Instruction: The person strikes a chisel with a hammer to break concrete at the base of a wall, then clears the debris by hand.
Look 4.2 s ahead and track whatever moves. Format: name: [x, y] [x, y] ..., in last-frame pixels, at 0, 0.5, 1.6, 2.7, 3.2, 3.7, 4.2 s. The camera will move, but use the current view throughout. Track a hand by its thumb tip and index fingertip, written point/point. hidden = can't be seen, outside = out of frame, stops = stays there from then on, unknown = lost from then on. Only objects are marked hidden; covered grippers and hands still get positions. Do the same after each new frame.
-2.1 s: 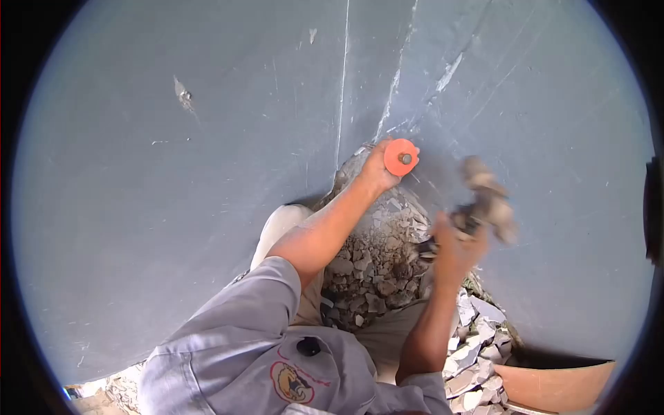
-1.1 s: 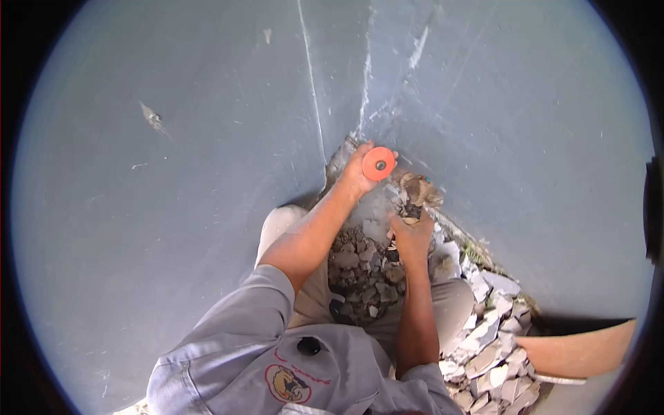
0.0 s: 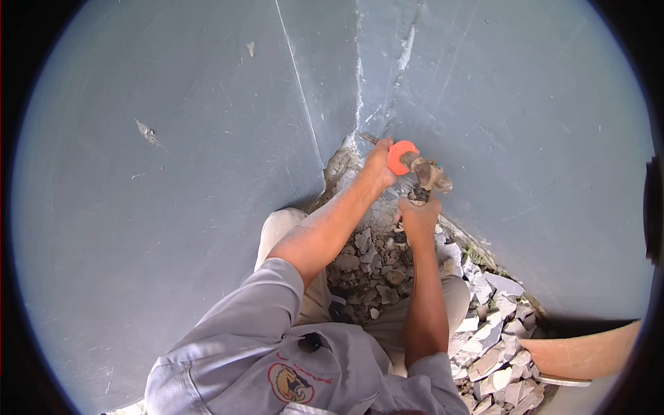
chisel with orange hand guard: [397, 156] [394, 150] [393, 150] [374, 183] [373, 159] [374, 151] [375, 153]
hammer with black wrapped handle: [425, 179] [427, 172] [427, 178] [438, 208] [474, 243] [486, 239] [504, 232]
left hand: [392, 140]/[400, 144] [384, 136]/[399, 139] [377, 130]/[392, 134] [370, 160]/[373, 164] [357, 140]/[372, 143] [354, 134]/[378, 136] [356, 136]/[380, 139]
right hand: [414, 195]/[423, 191] [407, 188]/[411, 185] [405, 188]/[413, 186] [416, 217]/[423, 219] [442, 190]/[441, 194] [446, 174]/[441, 174] [477, 180]/[477, 182]

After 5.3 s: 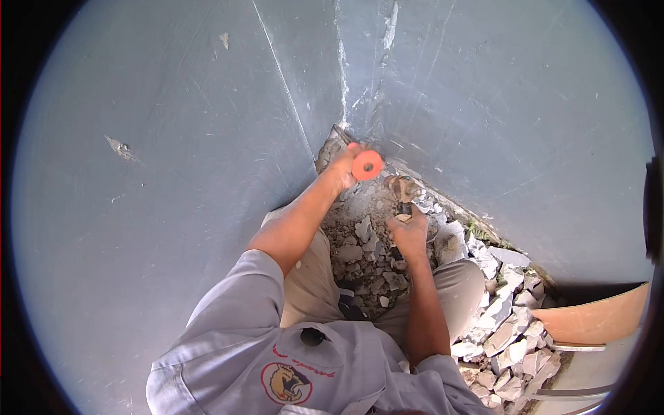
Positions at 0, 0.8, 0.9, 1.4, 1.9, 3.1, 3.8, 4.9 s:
chisel with orange hand guard: [365, 164] [372, 165] [372, 160] [367, 145] [366, 145] [362, 179] [344, 168] [341, 186]
hammer with black wrapped handle: [403, 195] [471, 223] [456, 226] [442, 188] [409, 167] [418, 196] [369, 205] [397, 196]
left hand: [361, 144]/[368, 147] [366, 142]/[367, 146] [364, 138]/[365, 140] [357, 131]/[361, 132] [358, 128]/[361, 132] [357, 162]/[356, 160] [346, 151]/[347, 154] [349, 165]/[348, 166]
right hand: [392, 219]/[400, 213] [432, 207]/[446, 201] [414, 193]/[424, 190] [400, 175]/[410, 168] [388, 170]/[395, 167] [403, 210]/[412, 201] [373, 209]/[382, 200] [394, 213]/[402, 206]

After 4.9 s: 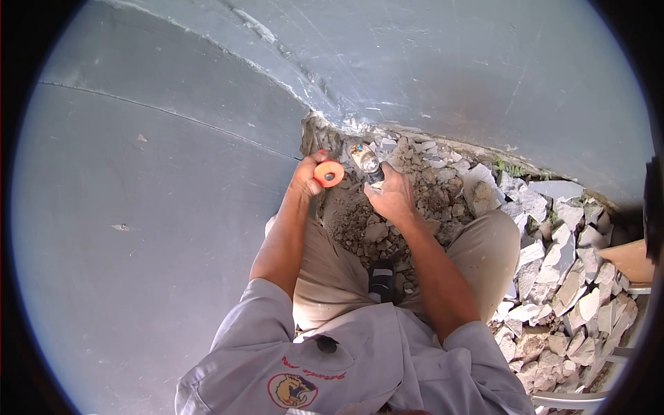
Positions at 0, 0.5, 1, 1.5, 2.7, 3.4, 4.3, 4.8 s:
chisel with orange hand guard: [328, 173] [344, 140] [339, 131] [342, 146] [344, 147] [344, 142] stops
hammer with black wrapped handle: [368, 166] [370, 163] [361, 145] [363, 150] [378, 148] [388, 153] [400, 147] [398, 145]
left hand: [326, 152]/[328, 152] [326, 127]/[333, 126] [322, 119]/[332, 117] [334, 137]/[338, 132] [333, 135]/[333, 133] stops
right hand: [371, 184]/[379, 174] [353, 161]/[354, 152] [355, 168]/[357, 157] [356, 176]/[364, 168] [365, 169]/[377, 158] [351, 164]/[365, 148] [369, 158]/[378, 150] [369, 157]/[378, 151]

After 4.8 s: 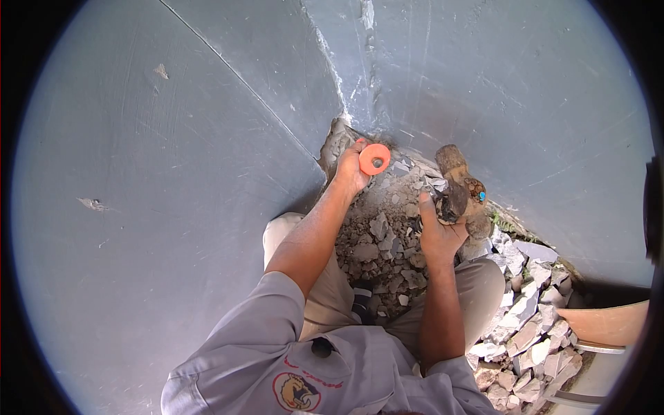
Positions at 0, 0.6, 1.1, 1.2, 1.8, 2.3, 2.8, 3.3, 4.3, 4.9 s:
chisel with orange hand guard: [373, 158] [373, 151] [371, 146] [370, 146] [365, 142] [375, 146] [372, 143] [373, 145] [375, 172] [380, 172]
hammer with black wrapped handle: [459, 195] [452, 226] [435, 213] [396, 176] [392, 180] [475, 234] [475, 225] [474, 202] [413, 183] [426, 182]
left hand: [366, 143]/[364, 141] [356, 134]/[365, 135] [354, 130]/[362, 130] [357, 133]/[365, 134] [351, 131]/[361, 130] [360, 133]/[363, 131] [358, 129]/[361, 128] [355, 129]/[364, 130] [373, 155]/[372, 152] [374, 153]/[375, 152]
right hand: [427, 196]/[436, 192] [411, 195]/[418, 192] [399, 186]/[403, 182] [384, 191]/[393, 189] [380, 206]/[389, 199] [437, 190]/[445, 197] [411, 184]/[418, 181] [434, 182]/[436, 188] [401, 201]/[414, 191] [408, 205]/[420, 198]

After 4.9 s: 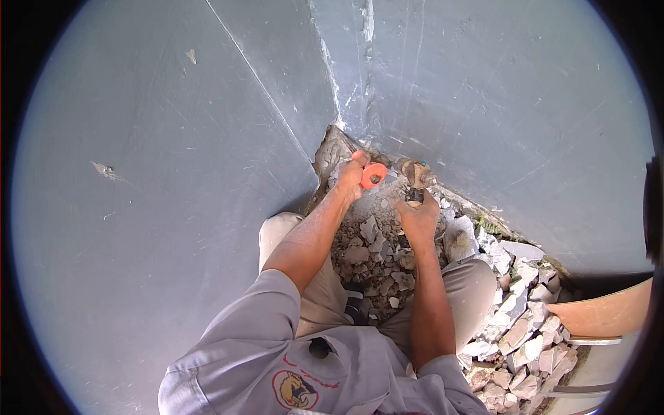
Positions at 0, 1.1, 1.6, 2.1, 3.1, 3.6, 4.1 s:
chisel with orange hand guard: [371, 174] [362, 151] [373, 190] [373, 203] [381, 217] [386, 222] [386, 223]
hammer with black wrapped handle: [416, 181] [400, 181] [404, 190] [425, 228] [428, 213] hidden hidden
left hand: [366, 157]/[367, 156] [347, 133]/[355, 137] [371, 174]/[375, 175] [381, 199]/[375, 195] [387, 211]/[389, 216] [392, 222]/[390, 223] [394, 224]/[391, 226]
right hand: [400, 202]/[410, 196] [373, 190]/[381, 182] [395, 208]/[405, 201] [426, 241]/[429, 230] [436, 224]/[438, 218] [446, 214]/[446, 208] [446, 213]/[447, 209]

